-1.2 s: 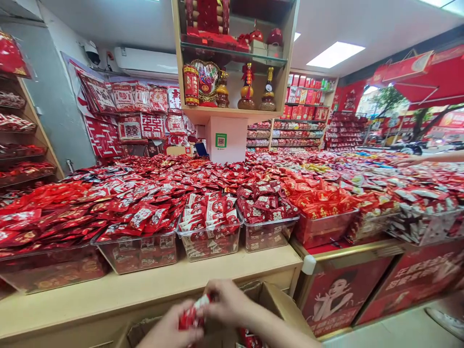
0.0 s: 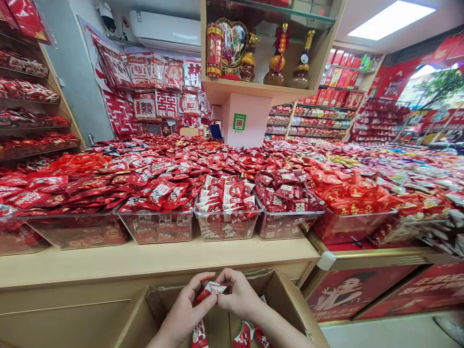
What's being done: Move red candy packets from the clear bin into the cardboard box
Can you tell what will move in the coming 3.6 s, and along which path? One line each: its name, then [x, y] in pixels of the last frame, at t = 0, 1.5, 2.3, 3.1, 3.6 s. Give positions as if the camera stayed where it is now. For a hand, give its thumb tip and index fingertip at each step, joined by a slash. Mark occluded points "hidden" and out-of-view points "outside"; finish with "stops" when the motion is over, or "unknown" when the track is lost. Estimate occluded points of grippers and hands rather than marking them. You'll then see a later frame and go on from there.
red and white candy packet: [210, 292] [230, 195] hidden hidden hidden
red and white candy packet: hidden [199, 294] [201, 297] [201, 300] [193, 283]
left hand: [214, 295]/[216, 280] [199, 284]/[200, 284] [202, 286]/[202, 287] [203, 288]/[203, 290] [196, 281]/[197, 275]
right hand: [214, 300]/[218, 291] [235, 200]/[234, 201] [234, 197]/[236, 199] [235, 191]/[233, 191] [211, 254]/[208, 245]

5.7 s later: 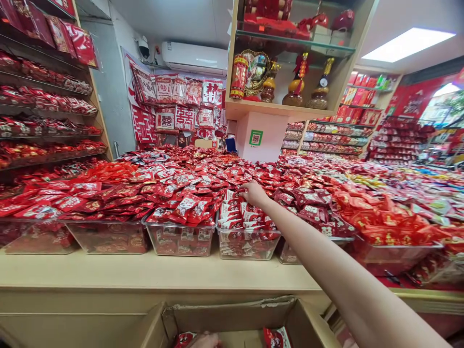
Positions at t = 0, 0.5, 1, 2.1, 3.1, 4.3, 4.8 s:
red and white candy packet: hidden hidden outside outside [212, 339] hidden hidden
red and white candy packet: hidden hidden hidden [233, 320] [238, 315] [258, 185] [257, 189]

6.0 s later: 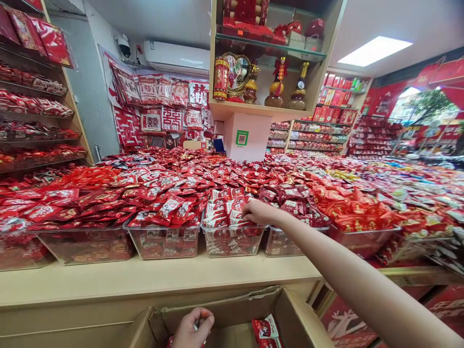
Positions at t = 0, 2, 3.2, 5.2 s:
red and white candy packet: [196, 328] [205, 337] [218, 305] [221, 310]
left hand: [213, 315]/[213, 322] [209, 303]/[212, 319] [219, 305]/[213, 297] unknown
right hand: [246, 220]/[244, 222] [249, 228]/[248, 231] [225, 305]/[225, 309] [227, 310]/[226, 310]

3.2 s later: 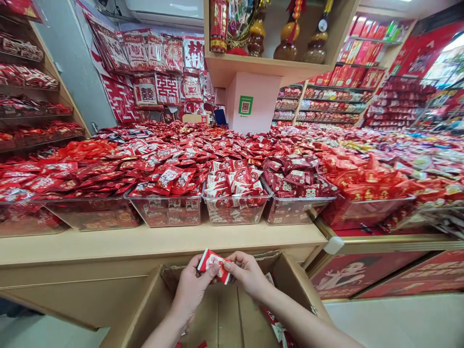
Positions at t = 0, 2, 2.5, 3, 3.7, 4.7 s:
red and white candy packet: [215, 266] [220, 270] [250, 305] stops
red and white candy packet: hidden hidden [205, 301] [211, 278] [219, 266] [218, 263]
red and white candy packet: hidden hidden hidden hidden [203, 300] [212, 303]
right hand: [224, 265]/[225, 269] [227, 269]/[226, 269] [250, 290]/[248, 290] [256, 294]/[254, 294] [233, 266]/[228, 260] [227, 276]/[225, 277]

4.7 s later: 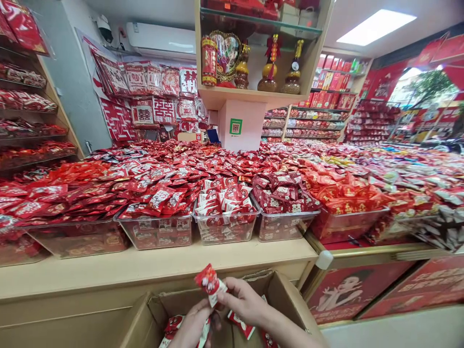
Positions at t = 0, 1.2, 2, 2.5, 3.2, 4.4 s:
red and white candy packet: [210, 284] [221, 290] [238, 197] [230, 199] hidden hidden
red and white candy packet: [204, 332] [207, 310] [195, 306] [195, 308] [202, 313] [205, 291]
left hand: [220, 301]/[222, 308] [223, 303]/[225, 301] [209, 294]/[211, 299] [212, 298]/[212, 307] [204, 290]/[207, 279] [200, 284]/[201, 280]
right hand: [219, 298]/[218, 300] [217, 298]/[217, 278] [244, 195]/[242, 191] [238, 196]/[233, 192] [208, 296]/[208, 292] [204, 304]/[207, 294]

